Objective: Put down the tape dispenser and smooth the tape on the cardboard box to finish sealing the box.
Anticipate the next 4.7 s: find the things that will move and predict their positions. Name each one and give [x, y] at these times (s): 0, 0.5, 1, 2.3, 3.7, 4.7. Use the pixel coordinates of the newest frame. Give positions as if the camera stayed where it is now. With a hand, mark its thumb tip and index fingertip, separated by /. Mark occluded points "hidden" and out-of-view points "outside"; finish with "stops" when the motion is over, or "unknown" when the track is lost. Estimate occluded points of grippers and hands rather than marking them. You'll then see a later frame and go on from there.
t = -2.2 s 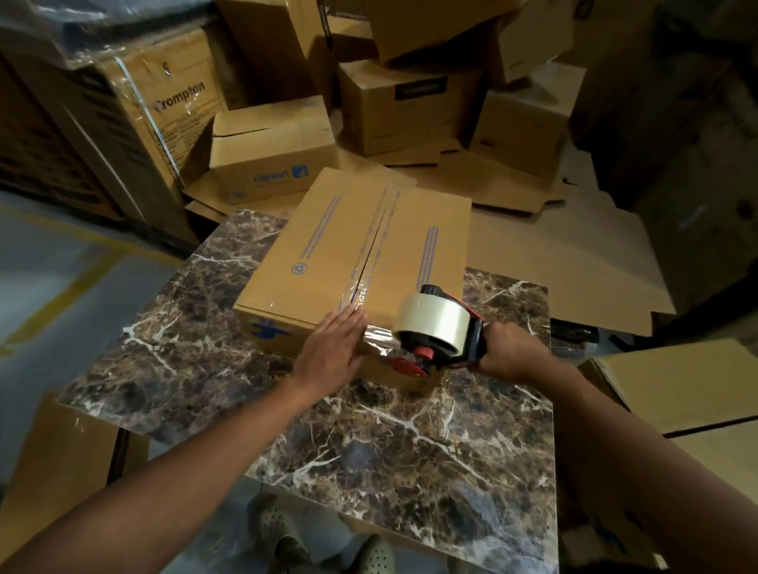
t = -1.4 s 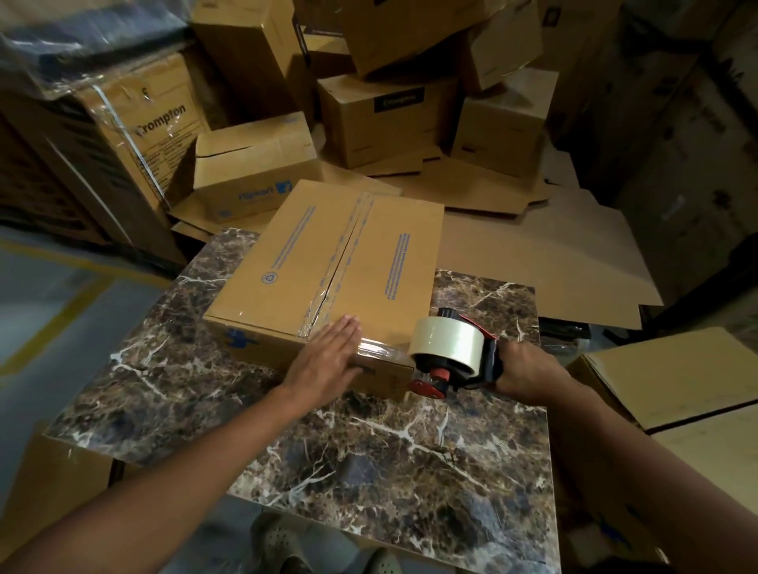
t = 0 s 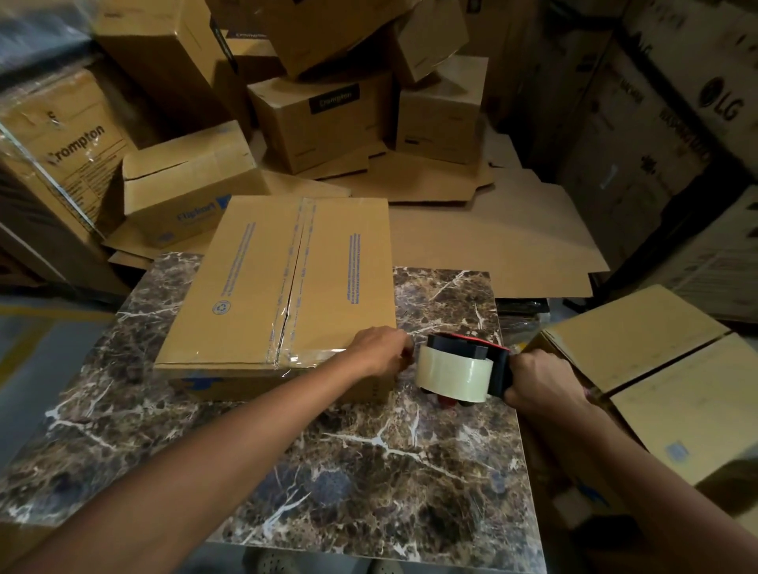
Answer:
red and black tape dispenser: [464, 370] [466, 364] [470, 406] stops
left hand: [397, 359]/[407, 356] [414, 359]/[412, 366] [416, 359]/[414, 362] [426, 340]/[420, 341] [370, 355]/[380, 323] [355, 374]/[350, 317]
right hand: [506, 381]/[514, 377] [480, 399]/[490, 397] [443, 428]/[450, 442] [418, 361]/[421, 368] [428, 326]/[408, 322] [368, 327]/[377, 324]

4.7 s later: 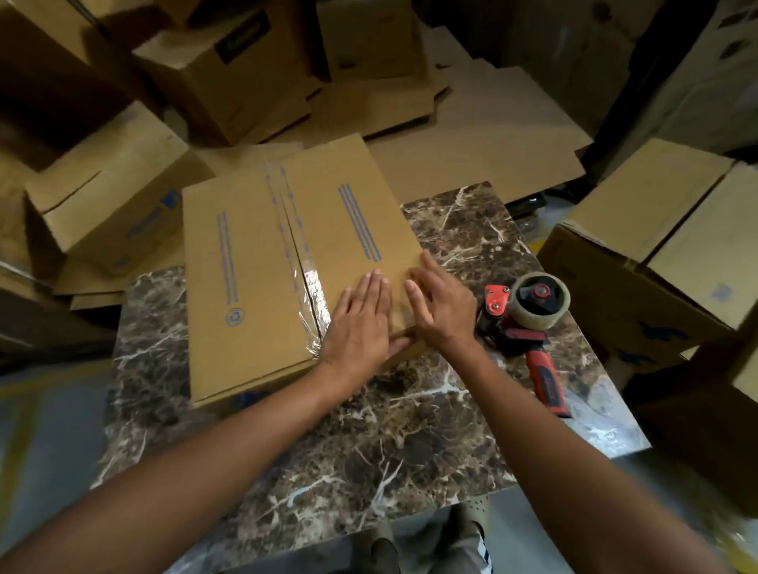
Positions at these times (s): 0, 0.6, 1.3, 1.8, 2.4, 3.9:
left hand: [413, 332]/[381, 276] [380, 332]/[368, 287] [375, 354]/[350, 293] [352, 346]/[335, 291] [354, 358]/[306, 297] [180, 360]/[193, 347]
right hand: [409, 279]/[411, 273] [400, 303]/[402, 266] [383, 342]/[374, 289] [358, 334]/[358, 296] [367, 365]/[359, 296] [235, 374]/[256, 337]

